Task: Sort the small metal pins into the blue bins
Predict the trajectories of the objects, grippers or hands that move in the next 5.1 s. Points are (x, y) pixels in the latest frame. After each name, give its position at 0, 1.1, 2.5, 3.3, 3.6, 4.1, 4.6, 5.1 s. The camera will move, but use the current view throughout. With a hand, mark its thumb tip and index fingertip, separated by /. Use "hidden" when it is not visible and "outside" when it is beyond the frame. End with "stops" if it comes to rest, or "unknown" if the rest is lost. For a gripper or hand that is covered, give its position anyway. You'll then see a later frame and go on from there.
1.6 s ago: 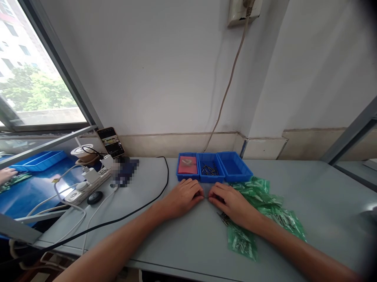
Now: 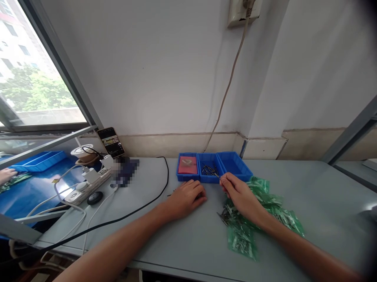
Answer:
small metal pin: (219, 177) (219, 173) (228, 169) (225, 174) (220, 173) (218, 174) (219, 179) (216, 175)
right hand: (222, 177)/(223, 188) (223, 177)/(224, 183) (231, 172)/(229, 178) (226, 169)/(231, 187) (223, 173)/(225, 181) (221, 176)/(221, 179) (220, 177)/(220, 179) (217, 179)/(220, 180)

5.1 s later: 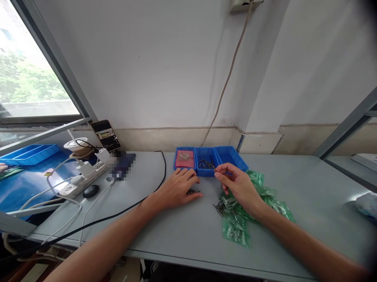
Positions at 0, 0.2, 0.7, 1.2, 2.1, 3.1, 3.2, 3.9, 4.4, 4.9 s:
small metal pin: hidden hidden hidden hidden (197, 192) (204, 188) (205, 189) (207, 179) (212, 176) (212, 175)
left hand: (203, 196)/(199, 185) (203, 196)/(199, 184) (203, 196)/(199, 182) (202, 196)/(197, 184) (191, 195)/(191, 190) (196, 190)/(193, 189) (196, 190)/(193, 189) (197, 190)/(193, 189) (197, 191)/(193, 188) (198, 193)/(193, 188)
right hand: (214, 172)/(217, 173) (215, 171)/(218, 173) (218, 169)/(217, 176) (218, 166)/(222, 179) (204, 196)/(202, 199) (210, 188)/(211, 192) (212, 186)/(211, 190) (216, 179)/(210, 182) (216, 175)/(213, 177) (216, 174)/(212, 176)

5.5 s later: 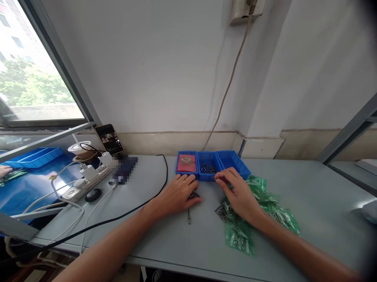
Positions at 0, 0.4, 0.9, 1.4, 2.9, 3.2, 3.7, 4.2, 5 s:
small metal pin: (215, 179) (214, 179) (215, 178) (215, 177) (214, 178) (216, 174) (218, 171) hidden hidden
left hand: (202, 201)/(195, 192) (204, 202)/(197, 194) (198, 193)/(188, 194) (197, 191)/(187, 195) (198, 191)/(187, 193) (197, 191)/(188, 192) (200, 207)/(187, 190) (197, 198)/(190, 194) (196, 194)/(194, 194)
right hand: (219, 178)/(215, 181) (220, 178)/(215, 180) (218, 176)/(214, 177) (219, 176)/(214, 179) (216, 179)/(217, 181) (218, 174)/(216, 180) (218, 170)/(224, 182) (208, 193)/(204, 191) (208, 201)/(198, 202)

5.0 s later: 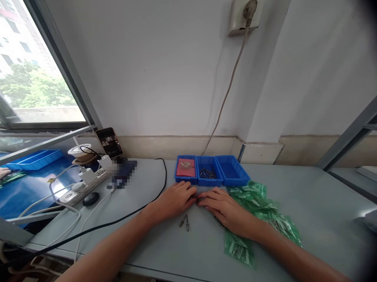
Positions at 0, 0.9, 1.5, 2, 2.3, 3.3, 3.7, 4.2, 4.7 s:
small metal pin: hidden (200, 205) (209, 185) (213, 180) (215, 179) (213, 176) (212, 181) stops
bunch of metal pins: hidden hidden (179, 197) (185, 201) (190, 204) (189, 200) stops
left hand: (195, 199)/(193, 199) (193, 197)/(191, 195) (198, 230)/(196, 196) (201, 208)/(204, 199) (193, 217)/(197, 202) (199, 208)/(203, 198) (199, 207)/(204, 199) (197, 205)/(202, 193) (197, 205)/(202, 194)
right hand: (207, 207)/(197, 208) (207, 201)/(208, 208) (217, 186)/(217, 192) (221, 179)/(214, 181) (222, 179)/(217, 182) (216, 179)/(218, 181) (215, 183)/(212, 188) stops

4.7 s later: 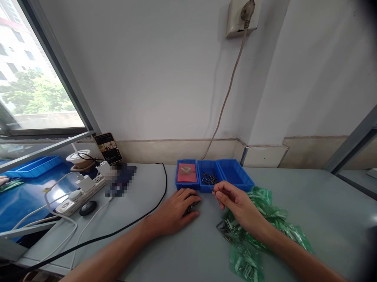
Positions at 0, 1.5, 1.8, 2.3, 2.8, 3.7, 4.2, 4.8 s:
small metal pin: hidden (200, 202) (202, 208) (205, 200) (209, 192) (211, 189) (213, 189) hidden
left hand: (199, 214)/(204, 202) (198, 211)/(198, 201) (197, 210)/(197, 208) (195, 209)/(199, 201) (191, 206)/(195, 204) (195, 208)/(196, 207) (192, 206)/(195, 208) (192, 208)/(194, 209)
right hand: (216, 191)/(215, 196) (209, 202)/(202, 202) (208, 209)/(205, 213) (214, 198)/(210, 204) (215, 194)/(211, 197) (216, 192)/(212, 194) (213, 191)/(214, 193) (216, 195)/(217, 194)

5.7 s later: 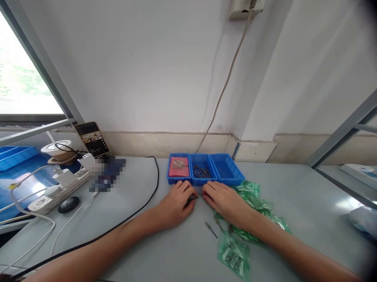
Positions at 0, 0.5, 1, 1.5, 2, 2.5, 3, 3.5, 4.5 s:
small metal pin: (201, 196) (208, 176) (209, 178) (212, 178) (208, 176) (210, 174) hidden hidden hidden
small metal pin: hidden hidden hidden hidden hidden hidden (202, 196) (202, 193) (211, 177)
left hand: (193, 201)/(196, 200) (202, 216)/(200, 200) (201, 215)/(201, 200) (199, 211)/(200, 200) (197, 209)/(197, 200) (196, 209)/(195, 197) (196, 208)/(194, 197) (192, 202)/(192, 198) (191, 200)/(192, 200)
right hand: (206, 194)/(206, 200) (211, 179)/(212, 181) (214, 178)/(210, 180) (211, 178)/(214, 189) (210, 178)/(211, 182) (212, 174)/(217, 188) (205, 198)/(208, 198) (208, 192)/(208, 197) (216, 178)/(212, 182)

